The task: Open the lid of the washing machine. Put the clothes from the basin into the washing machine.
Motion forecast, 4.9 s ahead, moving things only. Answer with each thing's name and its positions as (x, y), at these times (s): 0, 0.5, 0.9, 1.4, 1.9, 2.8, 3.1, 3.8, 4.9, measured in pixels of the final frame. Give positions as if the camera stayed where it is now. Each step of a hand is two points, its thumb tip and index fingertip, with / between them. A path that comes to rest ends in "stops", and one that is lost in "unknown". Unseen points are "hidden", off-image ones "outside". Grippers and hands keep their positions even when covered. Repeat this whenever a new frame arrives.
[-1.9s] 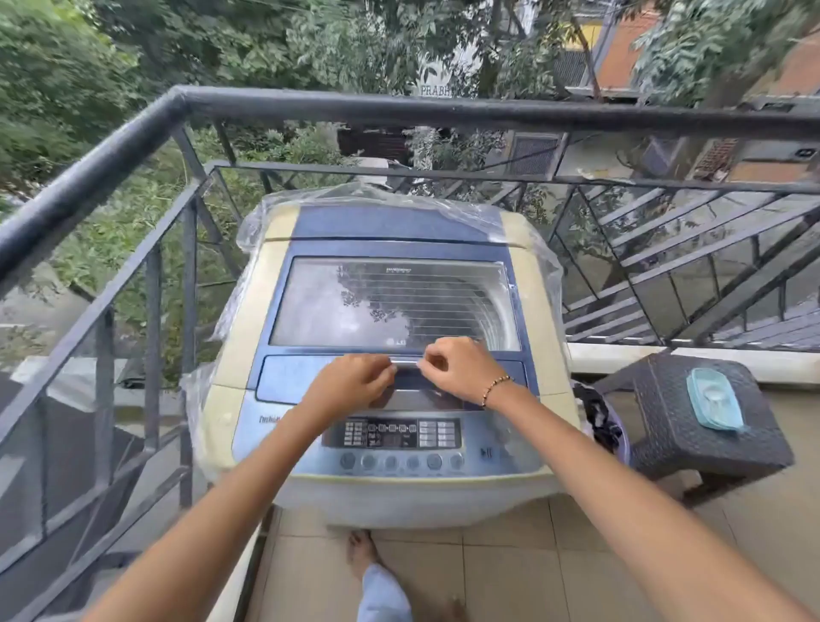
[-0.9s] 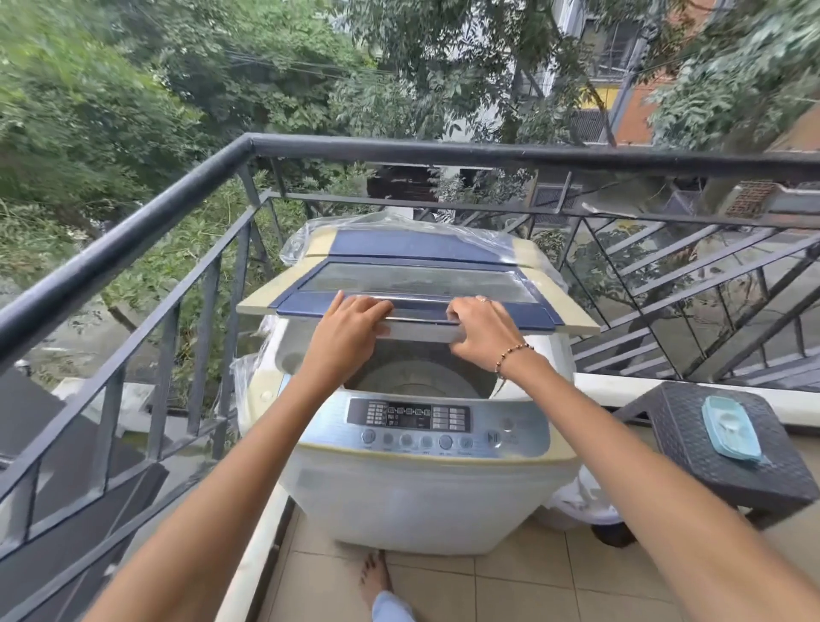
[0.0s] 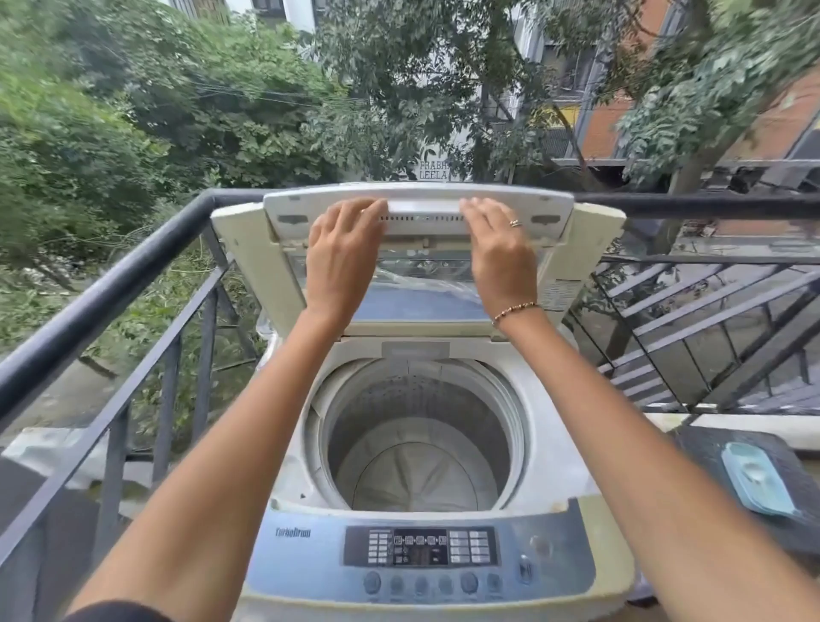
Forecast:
washing machine lid: (418, 263) (417, 247) (419, 249) (416, 250) (414, 253) (396, 252) stops
white garment: hidden hidden hidden hidden hidden (590, 534) (590, 534) (590, 534) (602, 522)
left hand: (377, 223)/(379, 202) (374, 196)/(377, 163) (360, 197)/(375, 157) (376, 219)/(375, 166) (383, 231)/(375, 178) (570, 386)/(561, 369) (680, 450)/(668, 433) (614, 503)/(606, 505) (599, 482)/(597, 508)
right hand: (479, 230)/(469, 204) (482, 210)/(462, 168) (475, 212)/(460, 164) (471, 223)/(459, 170) (463, 233)/(463, 177) (621, 401)/(613, 368) (719, 453)/(706, 427) (654, 508)/(648, 501) (626, 504)/(624, 497)

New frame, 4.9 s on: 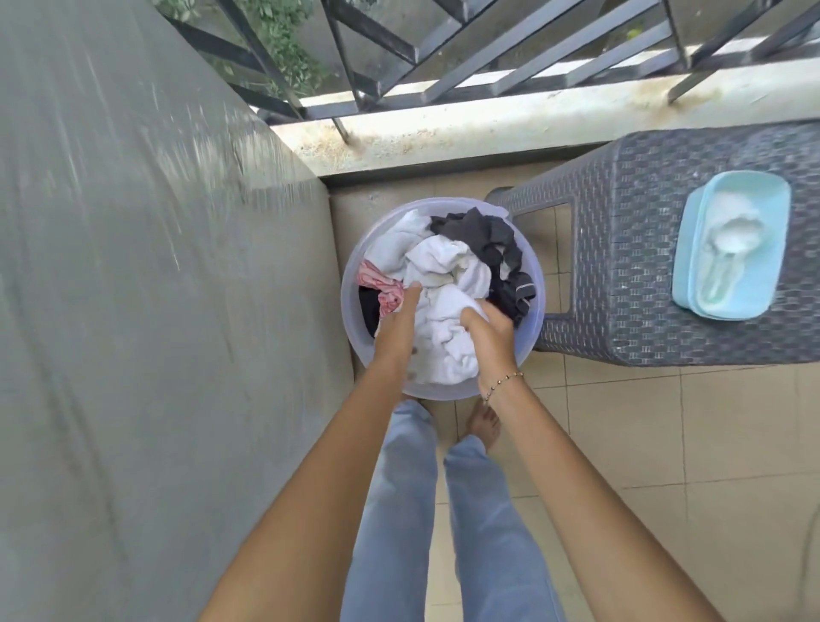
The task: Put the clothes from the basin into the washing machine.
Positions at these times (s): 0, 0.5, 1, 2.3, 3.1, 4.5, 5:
white garment: (443, 314) (439, 358) (454, 327) hidden hidden hidden hidden
white towel: (397, 241) (397, 241) (397, 241) (397, 241) (397, 241) (417, 292) (414, 297)
left hand: (418, 285)/(423, 311) (471, 361)/(457, 361) (401, 279)/(413, 282) unknown
right hand: (458, 317)/(452, 312) (504, 260)/(512, 276) (508, 264)/(460, 285) unknown

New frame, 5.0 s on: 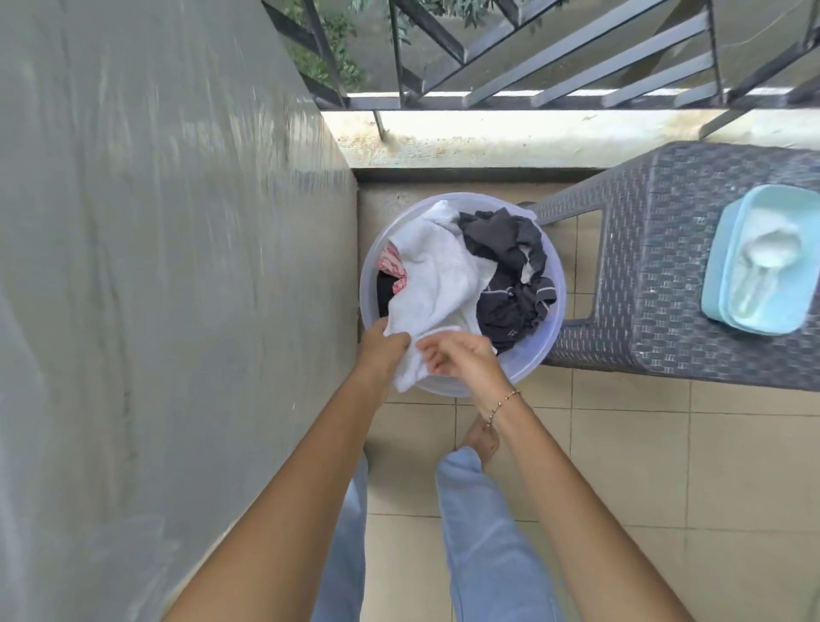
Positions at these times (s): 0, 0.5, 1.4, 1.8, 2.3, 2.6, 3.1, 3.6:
white towel: (436, 285) (425, 346) (407, 180) hidden outside outside stops
left hand: (403, 343)/(410, 332) (395, 334)/(401, 347) (280, 122)/outside unknown
right hand: (437, 349)/(419, 346) (457, 313)/(448, 309) (622, 131)/(453, 190) unknown

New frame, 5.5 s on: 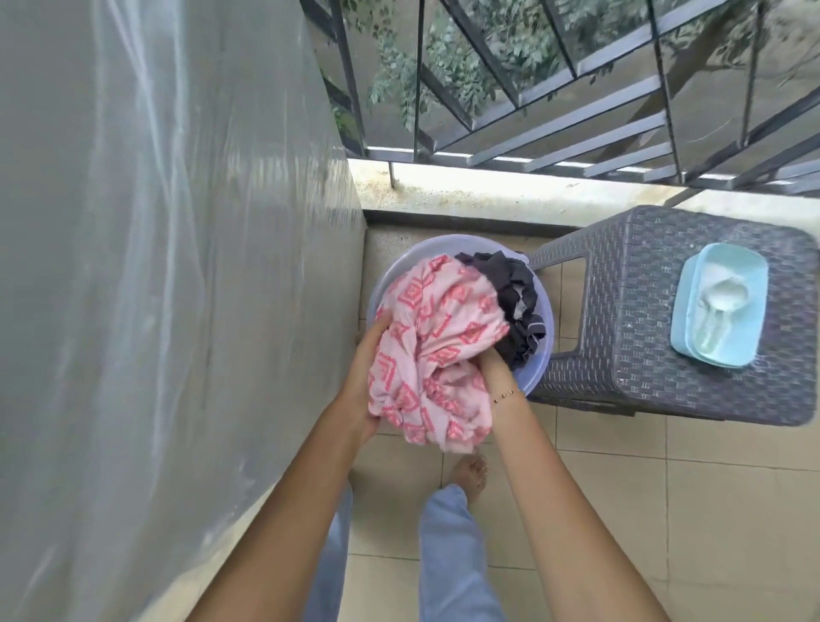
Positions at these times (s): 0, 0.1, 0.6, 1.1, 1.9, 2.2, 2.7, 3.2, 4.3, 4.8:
pink patterned cloth: (433, 349) (426, 354) (459, 320) (286, 159) outside (3, 294) stops
black garment with white piping: (523, 336) (523, 336) (523, 336) (523, 336) (523, 336) (523, 336) (523, 336) (523, 336) (490, 346) (434, 359)
left hand: (393, 318)/(429, 320) (383, 317)/(419, 322) (318, 233)/(387, 276) unknown
right hand: (461, 337)/(444, 342) (477, 315)/(446, 318) (550, 271)/(529, 257) unknown

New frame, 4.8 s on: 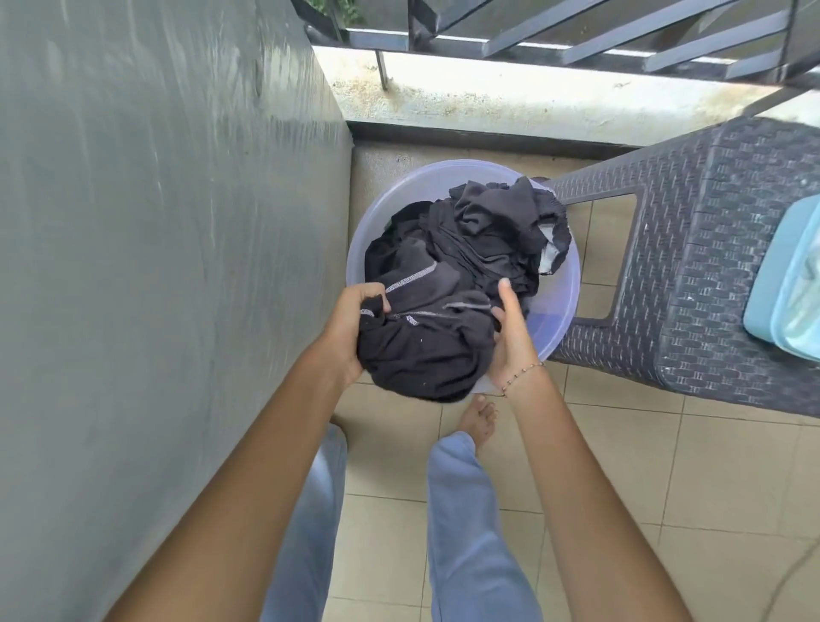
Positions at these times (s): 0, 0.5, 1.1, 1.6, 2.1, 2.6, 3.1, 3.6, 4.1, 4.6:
black garment with white piping: (427, 331) (409, 317) (420, 326) (493, 255) hidden outside outside stops
plain dark grey garment: (497, 231) (497, 231) (497, 231) (497, 231) (497, 231) (497, 231) (497, 231) (497, 231) (497, 231) (485, 265)
left hand: (395, 310)/(387, 314) (322, 263)/(368, 274) (372, 317)/(383, 331) (333, 113)/(441, 214) unknown
right hand: (495, 280)/(462, 296) (463, 295)/(447, 292) (505, 267)/(467, 277) (686, 247)/(496, 223) unknown

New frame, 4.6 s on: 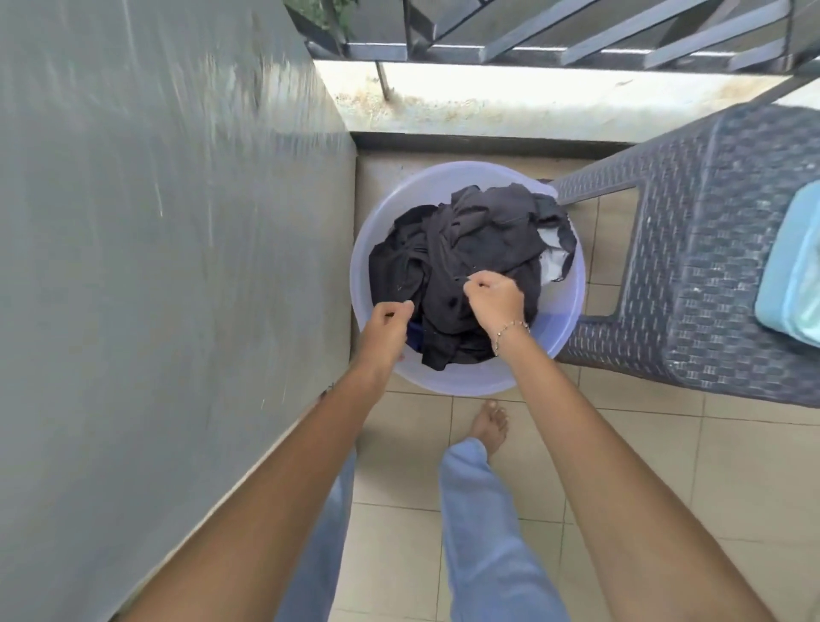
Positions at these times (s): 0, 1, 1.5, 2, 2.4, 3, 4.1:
plain dark grey garment: (484, 263) (428, 326) (412, 341) (397, 355) hidden hidden hidden
right hand: (472, 284)/(463, 283) (466, 290)/(447, 297) unknown

